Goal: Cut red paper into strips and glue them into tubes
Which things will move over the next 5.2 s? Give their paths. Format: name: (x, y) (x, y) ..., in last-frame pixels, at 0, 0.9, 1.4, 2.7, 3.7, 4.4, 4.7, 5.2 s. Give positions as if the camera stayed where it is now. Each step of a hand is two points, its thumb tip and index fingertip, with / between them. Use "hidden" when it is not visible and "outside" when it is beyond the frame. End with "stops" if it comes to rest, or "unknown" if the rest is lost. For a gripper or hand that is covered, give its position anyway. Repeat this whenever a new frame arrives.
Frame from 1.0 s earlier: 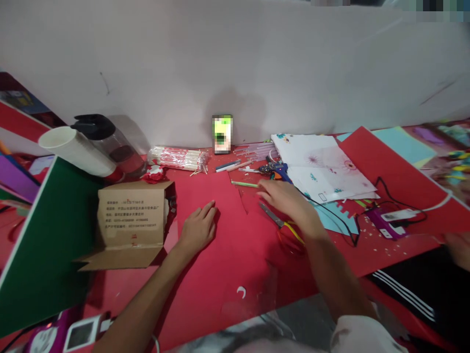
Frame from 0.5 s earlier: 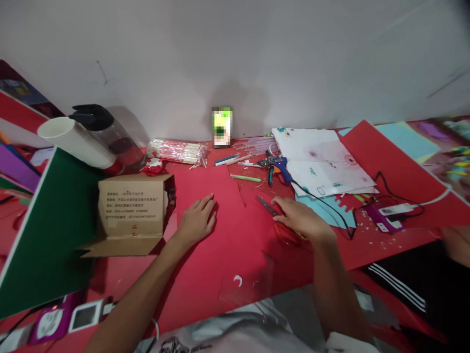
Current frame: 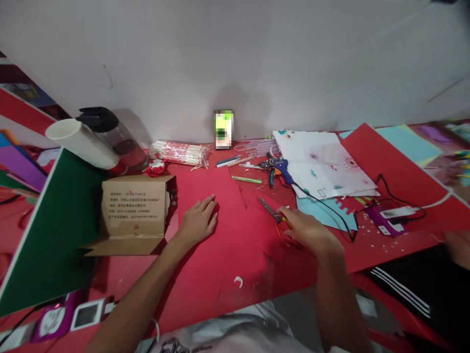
scissors with red and yellow handles: (279, 219) (249, 192) (246, 189) (228, 200) (229, 200) (254, 186) stops
red paper sheet: (210, 213) (210, 213) (210, 213) (207, 211) (207, 202) (227, 187) stops
left hand: (214, 214)/(217, 205) (214, 214)/(218, 206) (215, 214)/(217, 206) (215, 216)/(217, 207) (206, 212)/(211, 201) (202, 198)/(203, 194) (210, 202)/(213, 199) (208, 201)/(211, 200)
right hand: (288, 231)/(278, 217) (243, 185)/(241, 195) (237, 187)/(234, 188) (221, 210)/(223, 201) (227, 207)/(226, 199) (238, 193)/(248, 185) stops

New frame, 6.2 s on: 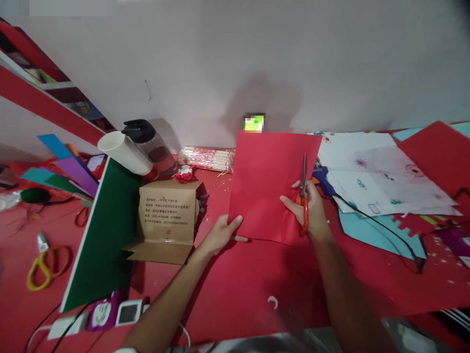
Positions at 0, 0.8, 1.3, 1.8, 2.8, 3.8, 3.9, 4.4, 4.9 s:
scissors with red and yellow handles: (304, 195) (304, 196) (297, 197) (296, 198) (299, 196) (295, 216) (289, 214) (278, 215) (277, 215)
red paper sheet: (270, 187) (269, 188) (263, 195) (262, 195) (257, 189) (188, 160) (189, 160) (199, 157) (203, 160)
left hand: (246, 216)/(250, 220) (247, 220)/(246, 222) (243, 217)/(241, 217) (244, 218)/(245, 216) (242, 216)/(240, 210) (210, 200)/(202, 194) (211, 200)/(204, 194) (216, 202)/(208, 194) (217, 201)/(211, 195)
right hand: (282, 196)/(293, 189) (285, 198)/(294, 191) (278, 203)/(287, 193) (276, 201)/(285, 192) (280, 198)/(288, 189) (287, 227)/(290, 222) (286, 227)/(290, 225) (272, 218)/(274, 225) (270, 216)/(276, 226)

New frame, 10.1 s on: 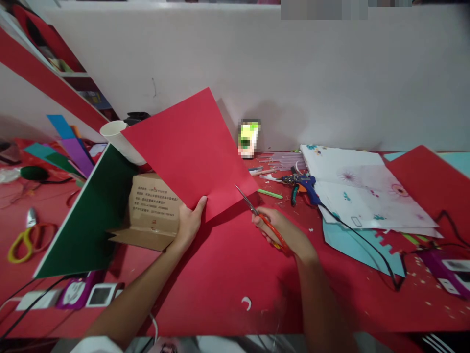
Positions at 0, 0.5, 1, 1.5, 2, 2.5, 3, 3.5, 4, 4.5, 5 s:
red paper sheet: (198, 155) (195, 156) (200, 158) (200, 157) (203, 159) (207, 160) (206, 163) (207, 163) (210, 164) (210, 165) (214, 166)
left hand: (204, 195)/(200, 190) (202, 195)/(198, 189) (204, 196)/(200, 190) (204, 195)/(200, 190) (205, 196)/(202, 192) (208, 198)/(206, 193) (208, 198)/(206, 194) (209, 198)/(207, 194) (211, 199)/(208, 194) (211, 199)/(208, 194) (213, 202)/(211, 197)
right hand: (250, 217)/(258, 225) (248, 217)/(256, 225) (248, 217)/(257, 224) (247, 215)/(256, 223) (246, 214)/(254, 222) stops

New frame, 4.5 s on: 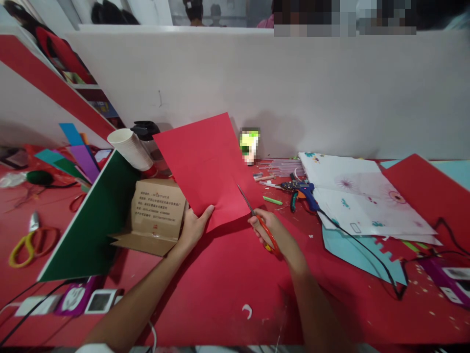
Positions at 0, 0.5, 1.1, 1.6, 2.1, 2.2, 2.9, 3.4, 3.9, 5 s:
red paper sheet: (212, 172) (216, 172) (218, 175) (218, 175) (220, 175) (220, 175) (222, 178) (225, 179) (227, 180) (231, 186)
left hand: (212, 205)/(210, 200) (215, 207)/(213, 203) (216, 208)/(214, 204) (215, 207)/(213, 203) (217, 209)/(216, 205) (217, 209)/(216, 205) (219, 210)/(216, 204) (220, 212)/(219, 206) (222, 213)/(222, 208) (225, 215)/(225, 209)
right hand: (246, 218)/(252, 224) (248, 215)/(254, 226) (245, 216)/(253, 223) (243, 216)/(252, 223) (244, 216)/(251, 222) (244, 215)/(253, 223) (245, 213)/(253, 222) (247, 211)/(255, 222) (247, 210)/(254, 220) (250, 207)/(256, 219)

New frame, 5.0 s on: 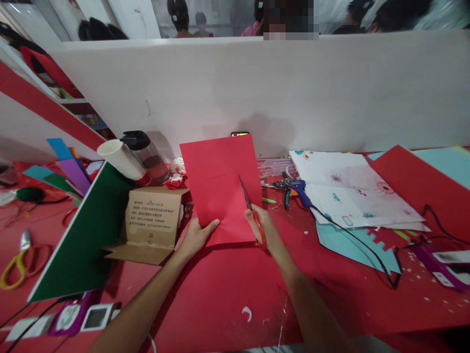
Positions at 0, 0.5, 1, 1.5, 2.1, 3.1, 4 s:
scissors with red and yellow handles: (252, 209) (253, 208) (254, 208) (255, 206) (258, 206) (266, 201) (278, 197)
red paper sheet: (224, 189) (228, 193) (229, 195) (230, 197) (230, 199) (238, 207) (241, 217)
left hand: (219, 219)/(220, 213) (221, 221)/(222, 217) (223, 221)/(224, 217) (224, 224)/(226, 220) (225, 225)/(226, 222) (230, 231)/(230, 231) (232, 237)/(228, 243)
right hand: (242, 209)/(250, 221) (244, 207)/(252, 219) (245, 206)/(251, 218) (249, 205)/(254, 217) (251, 203)/(257, 215) (263, 198)/(262, 211) (280, 194)/(273, 208)

